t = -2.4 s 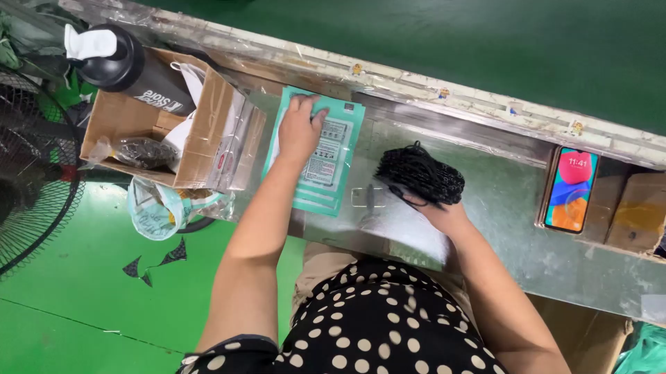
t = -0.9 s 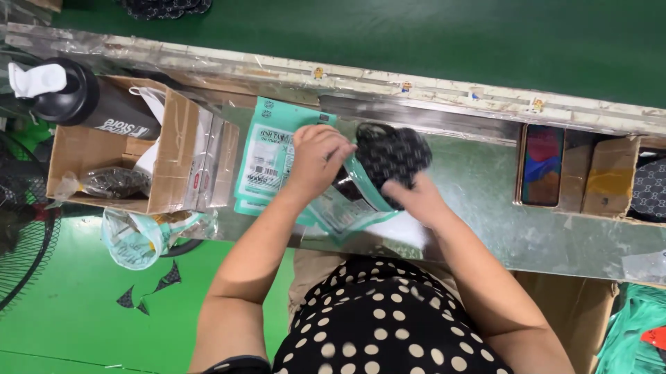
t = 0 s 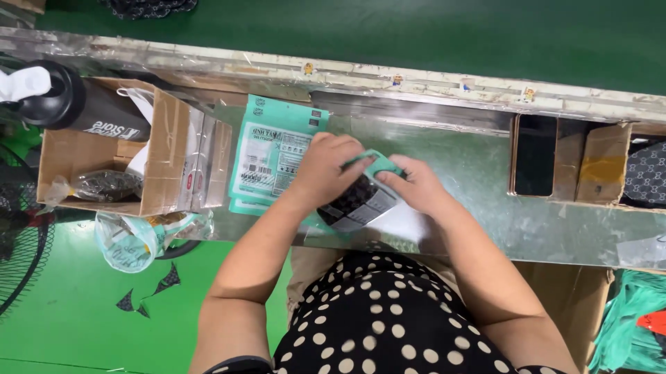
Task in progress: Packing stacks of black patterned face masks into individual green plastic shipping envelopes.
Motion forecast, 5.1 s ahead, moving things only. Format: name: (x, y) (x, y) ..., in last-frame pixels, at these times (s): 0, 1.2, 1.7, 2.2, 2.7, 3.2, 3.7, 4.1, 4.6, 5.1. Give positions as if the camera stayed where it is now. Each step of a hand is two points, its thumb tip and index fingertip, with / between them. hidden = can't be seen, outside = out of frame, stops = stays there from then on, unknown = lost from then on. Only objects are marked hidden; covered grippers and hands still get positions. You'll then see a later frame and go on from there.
stack of black patterned masks: (352, 197) (349, 183) (585, 4) stops
green plastic envelope: (359, 195) (360, 186) (589, 7) stops
stack of black patterned masks: (151, 7) (151, 7) outside (388, 157) (390, 169) (397, 163) (409, 141) (393, 150) (346, 201) (347, 200)
green plastic envelope: (273, 154) (273, 154) (273, 154) (273, 154) (273, 154) (275, 174) (310, 152) (347, 195) (352, 197) (353, 199)
left hand: (368, 164)/(362, 159) (358, 149)/(358, 146) (274, 21)/(260, 1) (367, 187)/(358, 125) (354, 172)/(359, 138) (291, 131)/(282, 129) (349, 184)/(360, 174) (343, 145)/(341, 147) (368, 165)/(358, 160) (358, 162)/(356, 157)
right hand: (381, 175)/(382, 176) (399, 166)/(400, 164) (426, 162)/(420, 156) (393, 180)/(409, 138) (391, 192)/(399, 154) (397, 179)/(396, 163) (392, 163)/(392, 154) (395, 174)/(392, 168) (382, 186)/(381, 171) (382, 177)/(390, 173)

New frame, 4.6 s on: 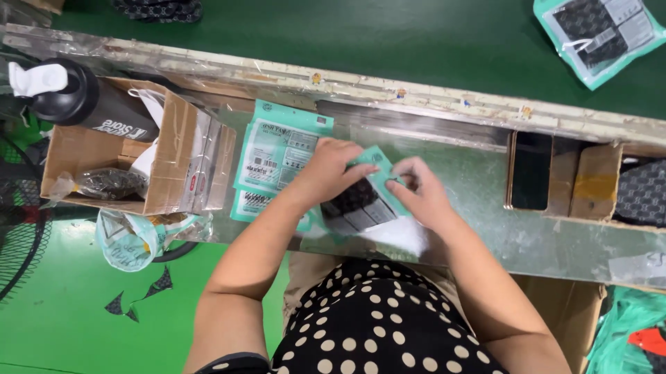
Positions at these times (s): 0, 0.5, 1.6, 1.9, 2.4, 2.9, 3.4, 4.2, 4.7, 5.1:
stack of black patterned masks: (354, 199) (356, 198) (593, 85) stops
green plastic envelope: (361, 194) (362, 196) (616, 76) stops
stack of black patterned masks: (158, 9) (158, 9) (158, 9) (158, 9) (158, 9) outside (407, 168) (399, 167) (396, 161) (405, 154)
green plastic envelope: (277, 156) (277, 156) (277, 156) (277, 156) (277, 156) (277, 156) (277, 156) (277, 156) (272, 155) (310, 151)
left hand: (371, 170)/(361, 165) (363, 166)/(360, 161) (353, 158)/(351, 146) (389, 172)/(384, 166) (360, 148)/(359, 137) (273, 18)/outside (375, 192)/(381, 155) (329, 152)/(339, 134) (314, 138)/(303, 129) (358, 175)/(361, 167)
right hand: (383, 192)/(383, 177) (384, 183)/(391, 180) (420, 158)/(417, 160) (379, 185)/(381, 181) (373, 186)/(378, 184) (374, 184)/(378, 183) (401, 177)/(412, 152) (398, 184)/(397, 169) (387, 181)/(391, 168) (386, 176)/(384, 171)

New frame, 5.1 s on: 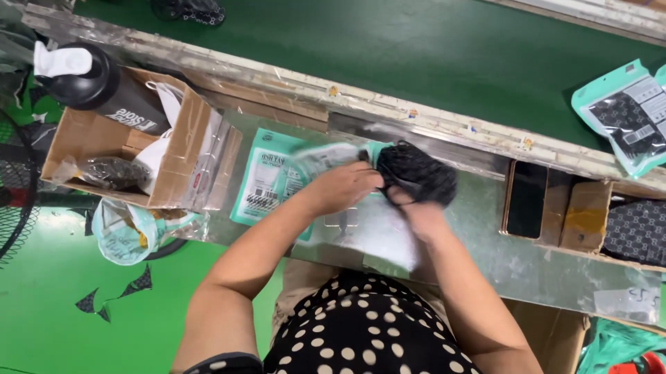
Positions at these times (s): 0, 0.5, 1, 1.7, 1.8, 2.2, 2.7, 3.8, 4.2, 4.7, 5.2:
stack of black patterned masks: (416, 173) (373, 189) (347, 215) (348, 217) (350, 219) (349, 205) (542, 107) hidden hidden hidden hidden
green plastic envelope: (335, 161) (341, 218) (352, 222) (353, 218) (355, 219) (357, 203) (517, 113) hidden hidden hidden hidden
stack of black patterned masks: (189, 10) (189, 10) (189, 10) (189, 10) (189, 10) (189, 10) (189, 10) (294, 6) (335, 27) (393, 177) (381, 203)
left hand: (369, 190)/(373, 182) (362, 157)/(357, 159) (381, 176)/(373, 171) (380, 191)/(373, 185) (380, 189)/(373, 184) (371, 173)/(355, 172) (335, 174)/(326, 145) (318, 54)/(304, 5) (309, 61)/(329, 40) (374, 202)/(368, 145) (350, 183)/(367, 166)
right hand: (393, 194)/(391, 189) (379, 213)/(372, 206) (366, 218)/(364, 215) (381, 194)/(380, 189) (381, 194)/(384, 192) (390, 197)/(398, 198) (493, 170)/(488, 167) (393, 193)/(396, 190) (404, 188)/(418, 170) (381, 209)/(416, 166) (386, 204)/(392, 176)

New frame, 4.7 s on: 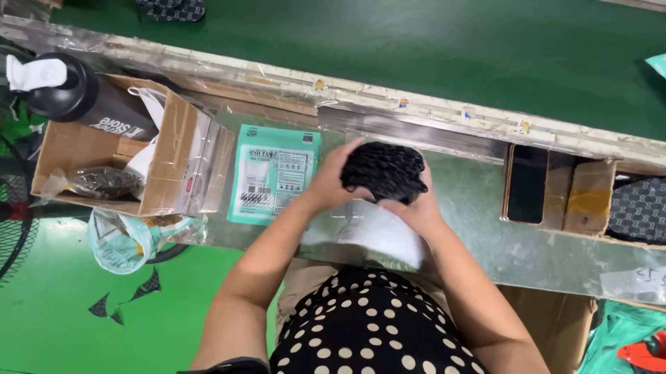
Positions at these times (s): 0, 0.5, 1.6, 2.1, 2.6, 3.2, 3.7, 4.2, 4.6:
stack of black patterned masks: (383, 172) (377, 198) (404, 176) (361, 191) (344, 215) (354, 210) (360, 191) (604, 52) (604, 52)
green plastic envelope: (274, 177) (274, 177) (325, 174) (339, 221) (353, 219) (360, 210) (374, 193) (592, 43) (592, 43)
green plastic envelope: hidden hidden (283, 173) (283, 173) (283, 173) (283, 173) (283, 173) (265, 169) (260, 169)
left hand: (371, 196)/(361, 139) (346, 178)/(362, 160) (358, 196)/(364, 188) (351, 158)/(350, 160) (376, 191)/(372, 187) (373, 182)/(363, 179) (354, 162)/(347, 158) (317, 162)/(304, 136) (298, 157)/(285, 134)
right hand: (379, 202)/(411, 156) (384, 196)/(388, 168) (386, 189)/(386, 181) (373, 207)/(370, 201) (383, 196)/(381, 182) (382, 190)/(387, 188) (418, 183)/(419, 182) (418, 167)/(419, 167) (405, 177)/(408, 175)

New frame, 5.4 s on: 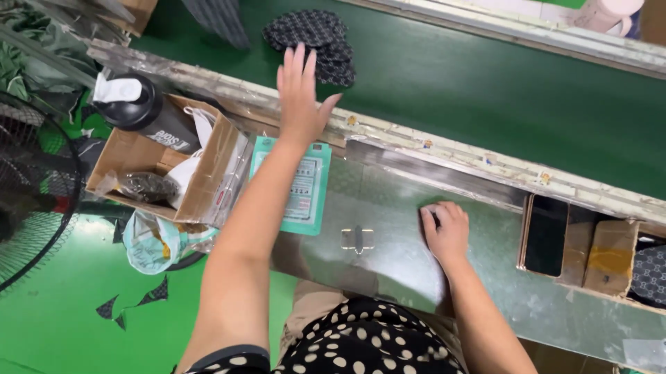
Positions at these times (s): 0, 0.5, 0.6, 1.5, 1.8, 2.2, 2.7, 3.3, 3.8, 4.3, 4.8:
stack of black patterned masks: (312, 44) (394, 136) (419, 202) (417, 211) (409, 225) (415, 205) (418, 213) (370, 243) (367, 241) (372, 241) (373, 242)
green plastic envelope: (297, 187) (297, 187) (297, 187) (293, 180) (292, 182) (344, 180) (358, 213) (367, 232) (372, 238) stops
left hand: (335, 92)/(313, 51) (374, 166)/(392, 152) (385, 220)/(409, 198) (291, 141)/(288, 136) (295, 154)/(285, 151) (360, 213)/(365, 197) (372, 190)/(368, 173) (390, 196)/(392, 192) (392, 216)/(386, 208) stops
right hand: (423, 213)/(427, 211) (419, 206)/(452, 180) (416, 209)/(428, 183) (405, 226)/(405, 213) (412, 224)/(423, 201) (400, 225)/(400, 209) (392, 236)/(389, 226) (380, 240)/(375, 231) (395, 224)/(394, 219) stops

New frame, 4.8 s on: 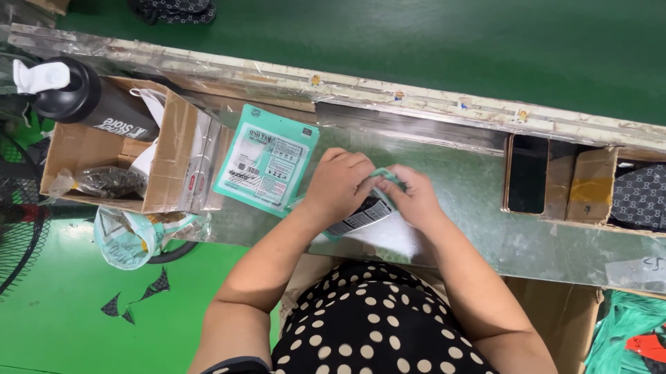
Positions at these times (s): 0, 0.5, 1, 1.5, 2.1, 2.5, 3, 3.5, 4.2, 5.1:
stack of black patterned masks: (359, 210) (351, 201) (633, 73) hidden hidden hidden hidden hidden hidden hidden
green plastic envelope: (362, 208) (359, 196) (624, 62) hidden hidden hidden hidden hidden hidden hidden
stack of black patterned masks: (174, 10) (174, 10) (174, 10) (174, 10) (397, 149) (381, 177) (391, 181) (389, 161) (381, 186) (352, 219)
green plastic envelope: (266, 159) (266, 159) (266, 159) (266, 159) (266, 159) (266, 159) (270, 164) (304, 141) (349, 197) (359, 216)
left hand: (377, 180)/(371, 177) (362, 165)/(355, 163) (357, 150)/(356, 136) (330, 50)/outside (373, 174)/(391, 152) (364, 191)/(363, 133) (278, 129)/(271, 120) (329, 164)/(339, 153) (361, 169)/(359, 165) (372, 189)/(372, 182)
right hand: (379, 185)/(380, 179) (385, 193)/(393, 190) (439, 154)/(438, 152) (389, 178)/(392, 174) (394, 169)/(401, 140) (379, 201)/(405, 150) (399, 194)/(392, 182) (382, 189)/(382, 175) (375, 212)/(370, 196) (377, 191)/(375, 187)

